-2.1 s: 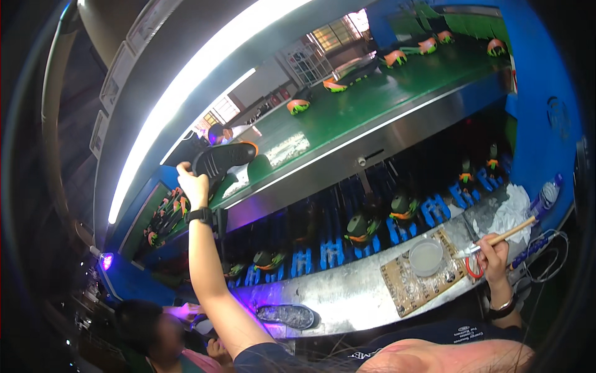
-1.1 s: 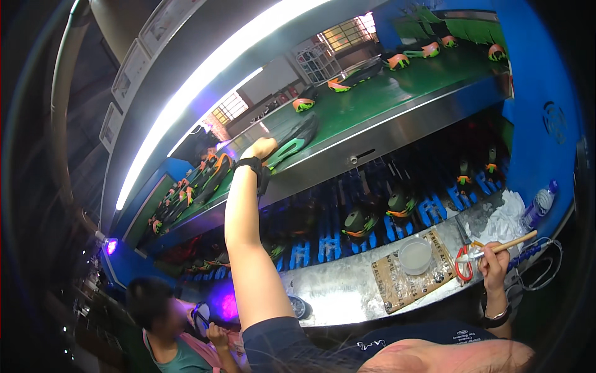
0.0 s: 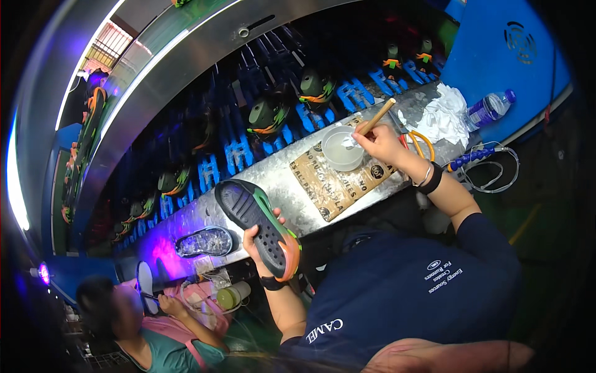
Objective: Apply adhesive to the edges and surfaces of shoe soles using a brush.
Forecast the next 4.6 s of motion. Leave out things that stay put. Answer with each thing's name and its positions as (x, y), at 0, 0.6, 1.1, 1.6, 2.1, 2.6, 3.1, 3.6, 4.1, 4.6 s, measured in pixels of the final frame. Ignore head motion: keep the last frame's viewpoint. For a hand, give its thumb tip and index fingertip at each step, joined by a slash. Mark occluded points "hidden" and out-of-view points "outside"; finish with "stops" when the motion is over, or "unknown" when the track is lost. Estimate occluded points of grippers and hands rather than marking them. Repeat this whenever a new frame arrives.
wooden-handled glue brush: (372, 123) (380, 120) (397, 111) (388, 137) (389, 142) (394, 133) (394, 136) (396, 153) (391, 142) (384, 149)
black sole with orange and green trim: (258, 228) (259, 185) (273, 160) (272, 147) (268, 147) (264, 154) (264, 153) (268, 151) (281, 147) (285, 151)
left hand: (253, 229)/(266, 207) (258, 206)/(252, 178) (286, 186)/(266, 156) (301, 185)/(279, 153) (302, 190)/(290, 168) (302, 192)/(290, 175) (302, 190)/(290, 173) (305, 187)/(295, 173) (296, 177)/(280, 146) (296, 177)/(283, 144)
right hand: (355, 136)/(358, 136) (361, 140)/(362, 140) (369, 129)/(368, 129) (359, 166)/(359, 162) (360, 169)/(358, 166) (362, 156)/(361, 153) (365, 157)/(362, 157) (366, 175)/(362, 172) (357, 162)/(356, 162) (351, 170)/(348, 166)

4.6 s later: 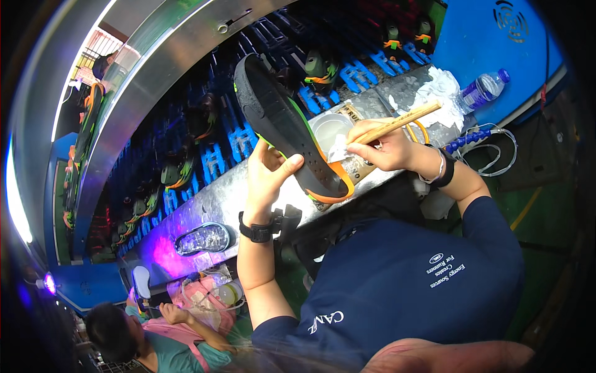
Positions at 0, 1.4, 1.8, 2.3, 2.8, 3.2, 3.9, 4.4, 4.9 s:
wooden-handled glue brush: (386, 129) (463, 114) (534, 162) (491, 128) (479, 125) (464, 122) (364, 111) (352, 113) (376, 123)
black sole with orange and green trim: (290, 131) (332, 125) outside hidden hidden hidden hidden hidden hidden
black sole with orange and green trim: (90, 113) (90, 113) (90, 113) (90, 113) (86, 114) (68, 131) (251, 193) (241, 170) (246, 130)
left hand: (300, 158)/(286, 127) (319, 139)/(313, 115) outside (100, 109)/(84, 116) (86, 130)/(71, 147) (73, 119)/(51, 136) (225, 196)/(256, 174) (232, 193)/(234, 167) (273, 169)/(244, 134)
right hand: (354, 151)/(352, 147) (429, 120)/(428, 117) (522, 149)/(516, 143) (478, 122)/(472, 119) (457, 118)/(453, 119) (444, 119)/(439, 120) (345, 127)/(347, 127) (341, 131)/(344, 130) (346, 146)/(341, 145)

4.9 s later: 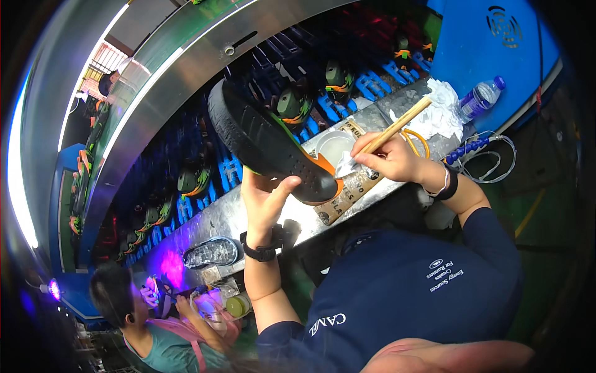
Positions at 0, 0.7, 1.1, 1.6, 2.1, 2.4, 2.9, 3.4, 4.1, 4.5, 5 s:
wooden-handled glue brush: (386, 134) (388, 137) (389, 137) (392, 131) (385, 144) (383, 133) (380, 113) (381, 149) (514, 136) (515, 147) (473, 128)
black sole with orange and green trim: (270, 143) (266, 142) (267, 146) (279, 140) (281, 140) (294, 144) (308, 153) (298, 145) (352, 82) outside outside
left hand: (297, 178)/(268, 146) (303, 183)/(279, 157) (309, 185)/(290, 167) (299, 175)/(276, 141) (296, 173)/(276, 138) (303, 176)/(286, 141) (317, 182)/(300, 142) (312, 177)/(288, 137) (351, 39)/(364, 48) outside (92, 158)/(75, 171)
right hand: (360, 157)/(356, 156) (360, 162)/(357, 160) (362, 162)/(361, 161) (360, 152)/(357, 149) (358, 165)/(355, 163) (347, 152)/(346, 150) (341, 125)/(339, 120) (343, 161)/(343, 157) (487, 134)/(480, 132) (500, 140)/(493, 139) (463, 125)/(456, 126)

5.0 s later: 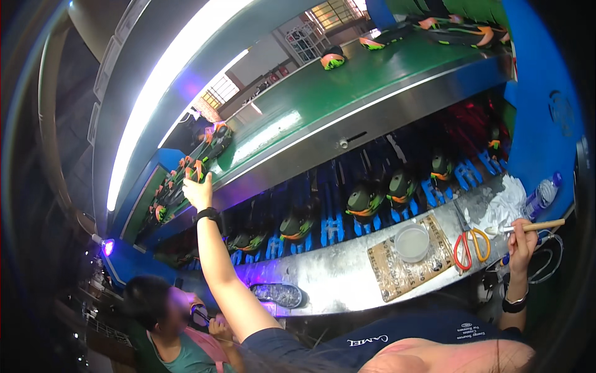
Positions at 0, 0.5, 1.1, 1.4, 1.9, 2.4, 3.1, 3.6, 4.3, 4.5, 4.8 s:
wooden-handled glue brush: (528, 228) (522, 220) (504, 213) (511, 221) (503, 220) (507, 226) (494, 225) (433, 225) (433, 245) (430, 240) (431, 240)
black sole with orange and green trim: (189, 181) (196, 173) (180, 186) (177, 195) (191, 168) (188, 186) (317, 267) (339, 280) (345, 238) (353, 238) (350, 234)
left hand: (210, 173)/(189, 175) (191, 186)/(185, 179) (208, 174)/(201, 175) (202, 164)/(199, 167) (184, 153)/(185, 157) (179, 188)/(184, 191) (325, 283)/(335, 263) (329, 288)/(354, 266) (355, 270)/(341, 239) (362, 273)/(351, 240) (361, 272)/(349, 239)
right hand: (521, 225)/(516, 226) (510, 216)/(507, 220) (490, 212)/(487, 217) (498, 218)/(494, 223) (490, 220)/(487, 223) (495, 224)/(490, 225) (475, 229)/(471, 231) (420, 235)/(423, 234) (410, 263)/(410, 260) (406, 259)/(406, 257) (408, 256)/(408, 254)

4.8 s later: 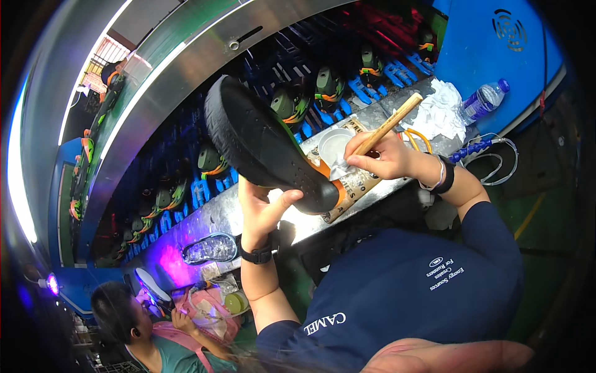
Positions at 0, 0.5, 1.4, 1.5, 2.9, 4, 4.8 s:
wooden-handled glue brush: (377, 136) (384, 135) (388, 137) (388, 138) (383, 146) (386, 111) (424, 138)
black sole with orange and green trim: (270, 147) (263, 155) (268, 159) (268, 164) (291, 143) (314, 152) (300, 137)
left hand: (300, 192)/(271, 155) (304, 194)/(289, 178) (311, 198)/(292, 171) (313, 200)/(298, 177) (303, 178)/(282, 142) (324, 188)/(306, 147) (313, 163)/(294, 132)
right hand: (353, 160)/(352, 158) (359, 162)/(357, 163) (359, 156)/(357, 153) (360, 158)/(357, 155) (357, 167)/(354, 165) (347, 124)/(347, 121) (401, 158)/(398, 157)

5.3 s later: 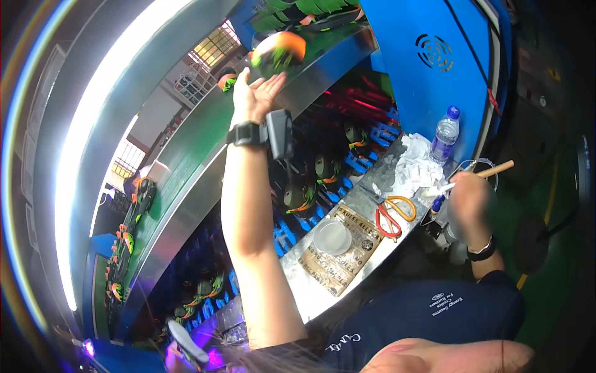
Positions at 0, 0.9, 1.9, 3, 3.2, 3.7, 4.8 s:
wooden-handled glue brush: (473, 179) (376, 195) (385, 191) (381, 184) (380, 189) (390, 193) (351, 200)
black sole with orange and green trim: (277, 54) hidden (309, 38) (309, 38) (309, 38) (309, 38) hidden
black sole with orange and green trim: (143, 199) (143, 199) (143, 199) (150, 187) (153, 208) (164, 228) (270, 298)
left hand: (258, 67)/(277, 67) (315, 288)/(318, 280) (215, 242)/(213, 235) (129, 215)/(130, 220) (138, 228)/(138, 234) (167, 237)/(175, 232) (254, 298)/(268, 280)
right hand: (463, 178)/(456, 182) (373, 193)/(365, 199) (383, 195)/(375, 192) (379, 191)/(376, 191) (375, 195)/(371, 194) (382, 200)/(381, 201) (342, 220)/(346, 218)

